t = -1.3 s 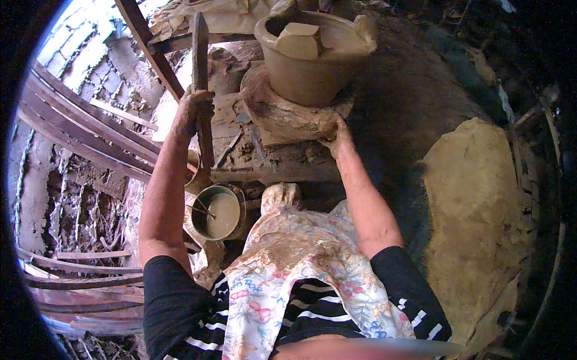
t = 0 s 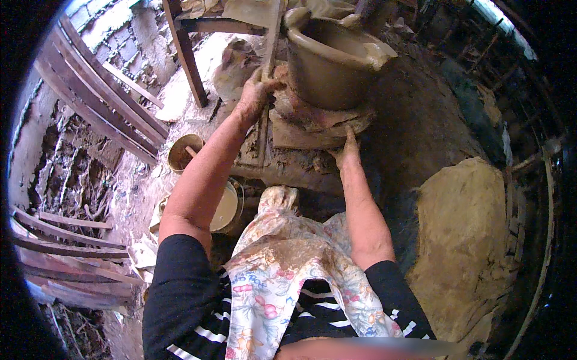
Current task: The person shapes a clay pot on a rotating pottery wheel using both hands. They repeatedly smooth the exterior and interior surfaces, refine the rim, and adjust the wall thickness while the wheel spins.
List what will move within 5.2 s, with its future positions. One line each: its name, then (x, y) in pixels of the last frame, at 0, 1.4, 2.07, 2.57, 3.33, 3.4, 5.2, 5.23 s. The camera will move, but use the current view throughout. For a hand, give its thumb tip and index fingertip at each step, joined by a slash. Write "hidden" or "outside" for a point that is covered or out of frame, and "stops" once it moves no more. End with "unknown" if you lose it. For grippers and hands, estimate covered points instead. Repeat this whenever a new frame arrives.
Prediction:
long wooden paddle: (269, 72) (258, 72) (279, 85) (263, 74) (237, 44) (237, 44) (269, 1) (267, 1)
left hand: (275, 77)/(269, 72) (273, 74)/(268, 69) (298, 97)/(276, 76) (279, 74)/(273, 68) (228, 74)/(232, 37) (224, 69)/(231, 33) outside outside
right hand: (347, 123)/(343, 126) (335, 125)/(337, 123) (334, 126)/(340, 124) (334, 127)/(338, 124) (341, 128)/(344, 125) stops

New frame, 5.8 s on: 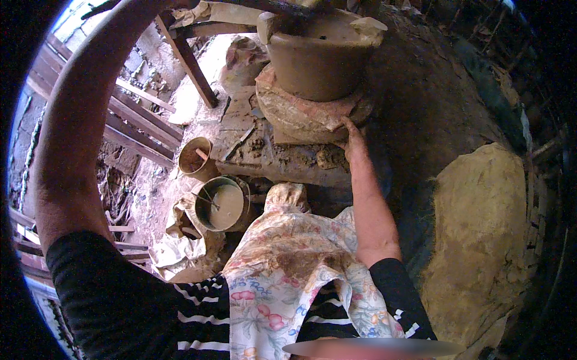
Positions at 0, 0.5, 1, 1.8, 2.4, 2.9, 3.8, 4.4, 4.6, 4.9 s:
long wooden paddle: (239, 4) (187, 77) (214, 100) (242, 92) (223, 81) (240, 95) (224, 80) (259, 97) (254, 95) (237, 90)
muddy round pottery wheel: (311, 113) (310, 112) (315, 114) (315, 118) (316, 120) (318, 121) (317, 119) (326, 119) (321, 120) (318, 118)
left hand: (190, 0)/outside (195, 90)/(192, 83) (220, 105)/(223, 103) (258, 97)/(246, 83) (241, 89)/(233, 72) (263, 107)/(242, 87) (236, 81)/(235, 74) (278, 107)/(251, 87) (266, 105)/(247, 87) (251, 98)/(245, 86)
right hand: (342, 118)/(352, 115) (338, 114)/(343, 116) (338, 112)/(341, 114) (330, 116)/(333, 115) (332, 118)/(342, 117) (334, 118)/(340, 117) (336, 120)/(345, 116) (333, 118)/(344, 118) (328, 118)/(343, 119) (328, 120)/(340, 118)

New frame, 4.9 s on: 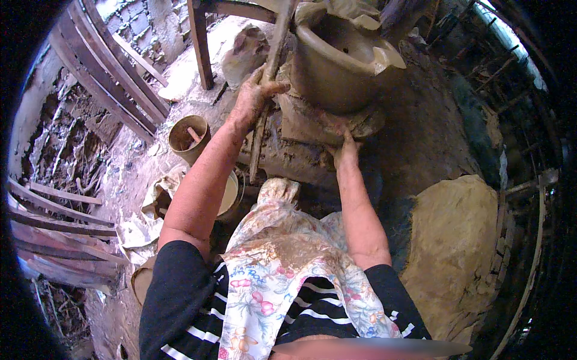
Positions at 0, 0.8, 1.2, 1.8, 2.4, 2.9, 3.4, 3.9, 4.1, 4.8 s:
long wooden paddle: (270, 74) (235, 21) (253, 26) (261, 8) outside outside outside (192, 58) (177, 78) (229, 110)
wet clay pot with rim lugs: (344, 61) (341, 67) (341, 67) (336, 67) (331, 67) (327, 64) (327, 64) (327, 67) (332, 74) (351, 67)
muddy round pottery wheel: (328, 121) (324, 120) (321, 120) (319, 120) (313, 120) (311, 118) (312, 118) (311, 119) (313, 123) (328, 124)
left hand: (286, 85)/(277, 72) (216, 52)/(227, 17) (217, 42)/(242, 12) (223, 26)/(249, 4) outside outside outside (185, 4)/outside (163, 107)/(162, 88) (227, 127)/(215, 113)
right hand: (340, 126)/(347, 126) (352, 127)/(348, 125) (354, 126)/(349, 125) (352, 127)/(348, 125) (348, 127)/(344, 125) (343, 127)/(346, 126) (342, 127)/(345, 125) (341, 128)/(344, 123) (352, 123)/(348, 122) (360, 124)/(362, 125)

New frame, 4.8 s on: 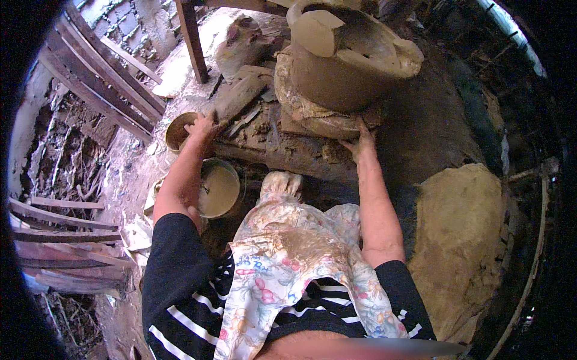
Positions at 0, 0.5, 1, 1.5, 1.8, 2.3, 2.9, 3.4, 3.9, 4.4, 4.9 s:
wet clay pot with rim lugs: (348, 58) (359, 60) (360, 60) (361, 61) (359, 62) (358, 63) (356, 64) (355, 64) (349, 65) (347, 57) (344, 58)
muddy round pottery wheel: (326, 115) (336, 120) (339, 123) (335, 122) (331, 121) (329, 121) (327, 123) (327, 121) (324, 122) (329, 118) (324, 116)
left hand: (224, 123)/(212, 109) (293, 94)/(286, 60) (322, 65)/(332, 29) (329, 60)/(342, 24) (321, 60)/(337, 26) (311, 58)/(332, 33) (307, 54)/(323, 31) (302, 60)/(323, 31) (293, 46)/(292, 37) (336, 94)/(332, 80) (270, 122)/(264, 115)
right hand: (358, 115)/(361, 115) (371, 116)/(362, 116) (371, 116)/(362, 115) (370, 116)/(361, 116) (370, 115)/(360, 116) (367, 117)/(358, 118) (369, 118)/(360, 118) (367, 117)/(359, 118) (361, 118)/(358, 120) (351, 111)/(351, 113) (354, 115)/(350, 119)

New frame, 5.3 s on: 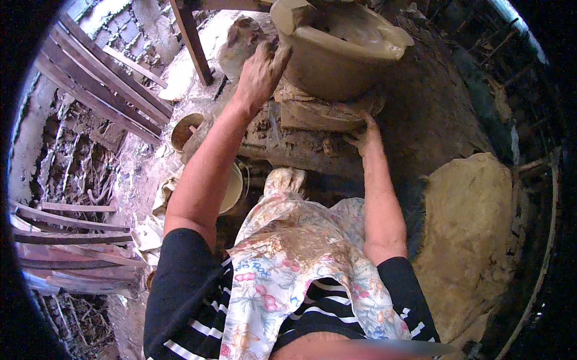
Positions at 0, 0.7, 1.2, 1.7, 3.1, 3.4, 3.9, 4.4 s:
left hand: (277, 63)/(287, 46) (307, 31)/(287, 23) (277, 48)/(307, 18) (299, 61)/(320, 19) (310, 81)/(302, 75) (270, 85)/(272, 79) (287, 49)/(289, 46) (263, 48)/(245, 34)
right hand: (366, 110)/(360, 112) (347, 111)/(356, 114) (369, 107)/(360, 109) (369, 107)/(364, 108) (361, 110)/(361, 113) (363, 110)/(359, 111) stops

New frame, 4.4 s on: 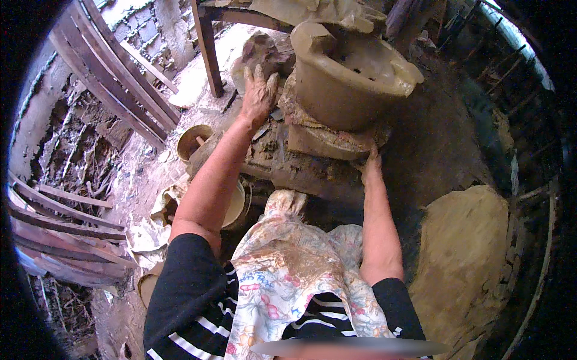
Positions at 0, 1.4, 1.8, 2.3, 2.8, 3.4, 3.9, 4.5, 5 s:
wet clay pot with rim lugs: (351, 75) (351, 76) (347, 79) (338, 69) (350, 69) stops
left hand: (282, 72)/(266, 55) (345, 59)/(341, 47) (353, 79)/(346, 58) (296, 89)/(295, 84) (351, 94)/(338, 55) (341, 81)/(344, 42) (337, 76)/(342, 45) (332, 74)/(340, 45) (332, 79)/(345, 47)
right hand: (371, 140)/(369, 141) (370, 146)/(370, 146) (362, 143)/(367, 147) (375, 136)/(372, 139) (360, 136)/(367, 140) stops

